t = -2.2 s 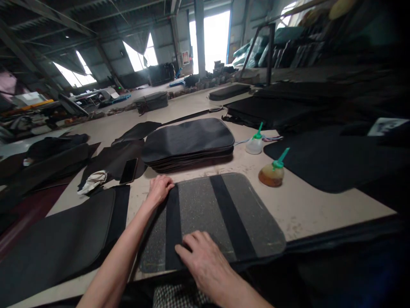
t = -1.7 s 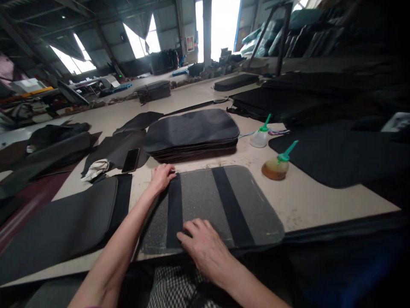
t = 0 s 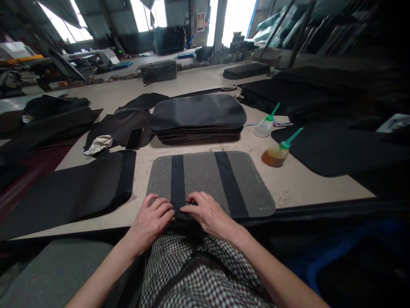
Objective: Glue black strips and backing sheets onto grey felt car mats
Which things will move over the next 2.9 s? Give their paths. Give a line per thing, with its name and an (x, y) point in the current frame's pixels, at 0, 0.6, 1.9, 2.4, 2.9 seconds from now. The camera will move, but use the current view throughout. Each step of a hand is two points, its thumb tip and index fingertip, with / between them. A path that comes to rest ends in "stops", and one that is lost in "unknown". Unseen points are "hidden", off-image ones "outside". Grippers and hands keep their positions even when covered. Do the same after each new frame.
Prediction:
left hand: (172, 217)/(176, 213) (168, 196)/(173, 193) (175, 155)/(174, 157) (176, 155)/(174, 156) (172, 156)/(179, 156)

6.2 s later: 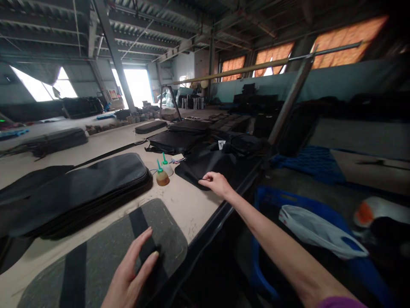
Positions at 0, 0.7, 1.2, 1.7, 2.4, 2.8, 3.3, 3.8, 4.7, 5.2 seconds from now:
black backing sheet with printed lettering: (206, 167) (193, 225) (169, 245) (77, 300) (91, 302) (111, 277) (109, 278) (108, 279) (103, 285) (93, 282)
left hand: (153, 253)/(152, 232) (166, 240)/(166, 235) (113, 254)/(115, 243) outside unknown
right hand: (200, 183)/(204, 184) (225, 188)/(229, 182) unknown

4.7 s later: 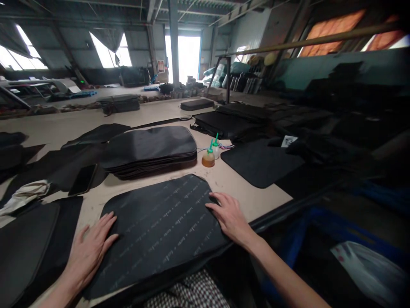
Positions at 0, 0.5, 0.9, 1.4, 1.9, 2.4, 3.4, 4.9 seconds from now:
left hand: (113, 234)/(116, 218) (171, 237)/(174, 207) (178, 244)/(183, 213) (178, 243)/(184, 213) (178, 243)/(183, 213) (170, 240)/(175, 214) (138, 208)/(134, 193) (99, 218)/(102, 209)
right hand: (218, 211)/(206, 206) (216, 210)/(206, 206) (203, 183)/(199, 174) (200, 165)/(199, 159) (180, 201)/(181, 189) (187, 205)/(188, 198) (197, 203)/(197, 191) (205, 196)/(208, 188)

